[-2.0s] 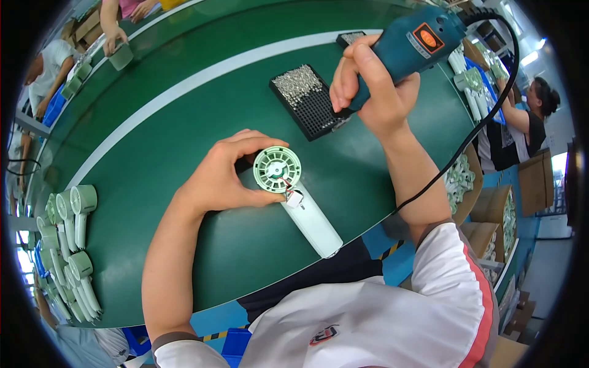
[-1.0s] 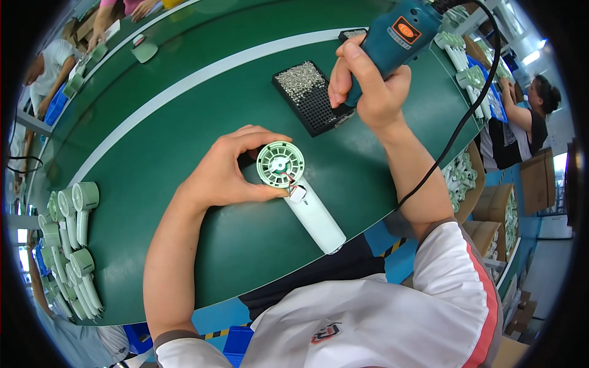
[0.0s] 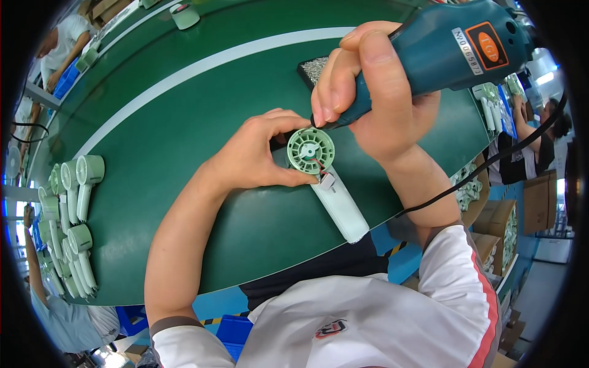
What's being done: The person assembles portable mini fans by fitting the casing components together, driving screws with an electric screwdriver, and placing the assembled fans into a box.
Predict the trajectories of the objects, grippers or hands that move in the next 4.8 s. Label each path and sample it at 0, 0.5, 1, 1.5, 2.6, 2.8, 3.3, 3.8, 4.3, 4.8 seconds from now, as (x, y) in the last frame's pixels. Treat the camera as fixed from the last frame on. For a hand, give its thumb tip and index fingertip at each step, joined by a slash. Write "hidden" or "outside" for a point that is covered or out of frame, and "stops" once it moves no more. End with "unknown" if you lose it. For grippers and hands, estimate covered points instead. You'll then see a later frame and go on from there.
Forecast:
teal electric screwdriver: (425, 61) (314, 40) (481, 43) (448, 60) (428, 51) (434, 52) (457, 61) (430, 56) (391, 61) (369, 69)
right hand: (376, 43)/(347, 36) (265, 63)/(270, 67) (395, 20)/(371, 22) (412, 46)/(398, 44) (385, 45)/(379, 48) (391, 42)/(381, 42) (446, 34)/(401, 21) (392, 41)/(359, 40) (315, 95)/(320, 87) (301, 101)/(310, 95)

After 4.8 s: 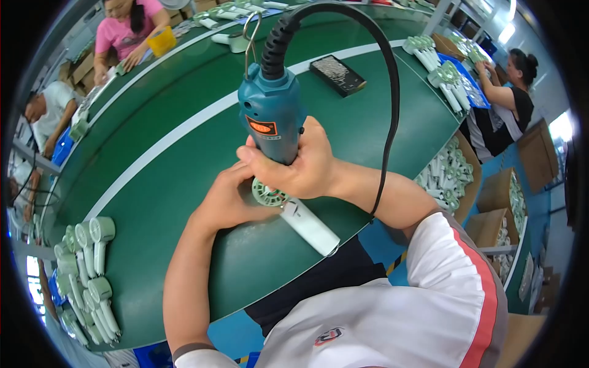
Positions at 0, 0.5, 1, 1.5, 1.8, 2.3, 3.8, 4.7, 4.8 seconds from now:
mint green handheld mini fan: (294, 212) (262, 213) (189, 235) (243, 167) (241, 169) (353, 54) hidden hidden hidden
teal electric screwdriver: (273, 120) (344, 114) (265, 182) stops
mint green handheld mini fan: hidden hidden hidden hidden hidden hidden hidden (117, 239) (151, 229)
left hand: (275, 212)/(276, 170) (240, 208)/(242, 164) (173, 227)/(187, 161) (205, 173)/(207, 154) (212, 158)/(210, 161) (162, 163)/(179, 148) (77, 275)/(67, 270) (118, 235)/(120, 226) (152, 224)/(154, 216)
right hand: (243, 154)/(250, 147) (292, 130)/(285, 102) (262, 172)/(247, 166) (282, 142)/(257, 111) (281, 182)/(260, 152) (366, 83)/(374, 61) (364, 67)/(359, 58) (226, 281)/(201, 251) (218, 288)/(196, 244)

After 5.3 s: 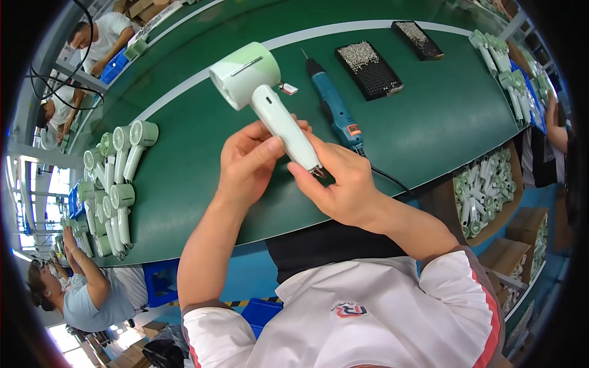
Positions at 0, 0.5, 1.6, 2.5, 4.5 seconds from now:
teal electric screwdriver: (335, 104) (335, 104) (335, 124) (458, 32) (442, 33)
mint green handheld mini fan: (269, 109) (300, 97) (274, 86) (312, 87) hidden
left hand: (275, 137)/(291, 113) (329, 119)/(325, 125) (286, 89)/(294, 99) (327, 95)/(326, 104) unknown
right hand: (296, 169)/(300, 129) (339, 150)/(306, 155) (330, 108)/(310, 100) (465, 23)/(445, 22) (425, 22)/(405, 22)

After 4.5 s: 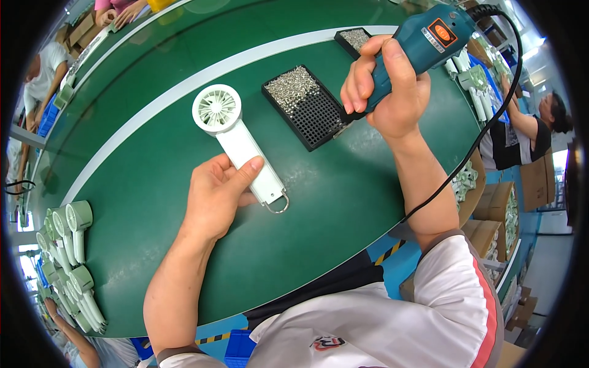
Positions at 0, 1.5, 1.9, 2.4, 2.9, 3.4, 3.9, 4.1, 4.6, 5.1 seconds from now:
teal electric screwdriver: (411, 55) (431, 152) (400, 165) (401, 163) (383, 149) (501, 205) (401, 113) (397, 114) (400, 128) (402, 152)
mint green handheld mini fan: hidden (244, 140) (246, 141) (247, 141) (247, 137) (248, 134) (209, 181) (205, 191) (246, 212) (287, 226)
right hand: (391, 44)/(360, 43) (468, 133)/(349, 97) (400, 177)/(302, 136) (367, 185)/(297, 143) (296, 188)/(280, 170) (457, 179)/(459, 130) (411, 111)/(398, 91) (414, 109)/(395, 91) (359, 140)/(326, 106) (300, 190)/(238, 171)

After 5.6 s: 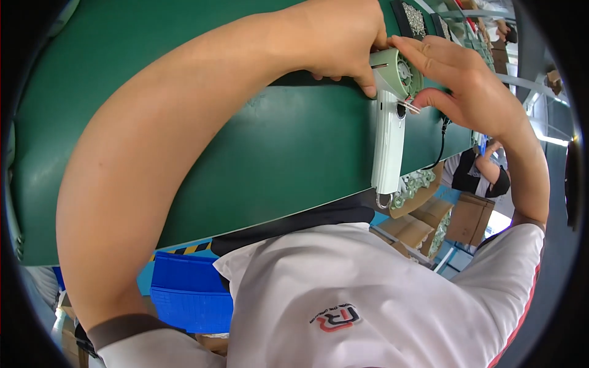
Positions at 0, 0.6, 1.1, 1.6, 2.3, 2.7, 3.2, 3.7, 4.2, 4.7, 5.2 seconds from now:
teal electric screwdriver: (457, 118) (457, 118) (457, 118) (457, 118) (457, 118) (457, 118) (444, 107) (435, 101) (515, 111) (518, 91) (512, 83)
mint green handheld mini fan: (391, 120) (342, 108) (314, 83) (342, 90) (353, 109) (365, 121) (379, 129) (384, 122) (383, 123) (397, 127) (397, 127)
left hand: (374, 87)/(372, 55) (378, 46)/(363, 47) (329, 4)/(310, 3) (337, 56)/(322, 15) (350, 54)/(340, 13) (356, 95)/(371, 46) (362, 112)/(379, 68) (372, 113)/(390, 71) (369, 111)/(388, 69) (377, 117)/(401, 74) unknown
right hand: (427, 101)/(393, 39) (395, 98)/(405, 69) (378, 105)/(383, 86) (378, 92)/(378, 78) (411, 91)/(403, 66) (399, 71)/(379, 49) (402, 84)/(373, 63) (445, 89)/(439, 72) (508, 93)/(517, 86) (507, 71)/(501, 58) (499, 64)/(492, 50)

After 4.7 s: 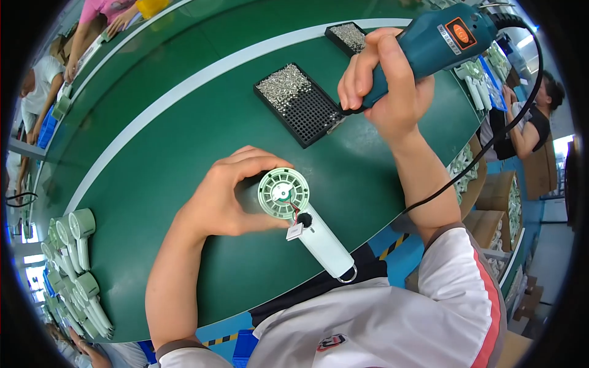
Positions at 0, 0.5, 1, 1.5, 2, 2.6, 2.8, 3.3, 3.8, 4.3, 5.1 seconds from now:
teal electric screwdriver: (419, 53) (405, 54) (392, 50) (410, 48) (400, 86) (376, 106) (375, 115) (326, 153) (399, 34) (386, 37) (394, 38)
mint green handheld mini fan: (307, 223) (308, 222) (308, 221) (308, 220) (311, 218) (311, 219) (319, 228) (325, 239) (309, 216) stops
right hand: (389, 42)/(367, 36) (373, 48)/(352, 42) (349, 49)/(339, 52) (369, 42)/(351, 37) (368, 76)/(287, 49) (283, 150)/(250, 131) (259, 182)/(242, 163) (242, 224)/(242, 199) (364, 27)/(351, 30) (351, 33)/(340, 38) (354, 37)/(343, 39)

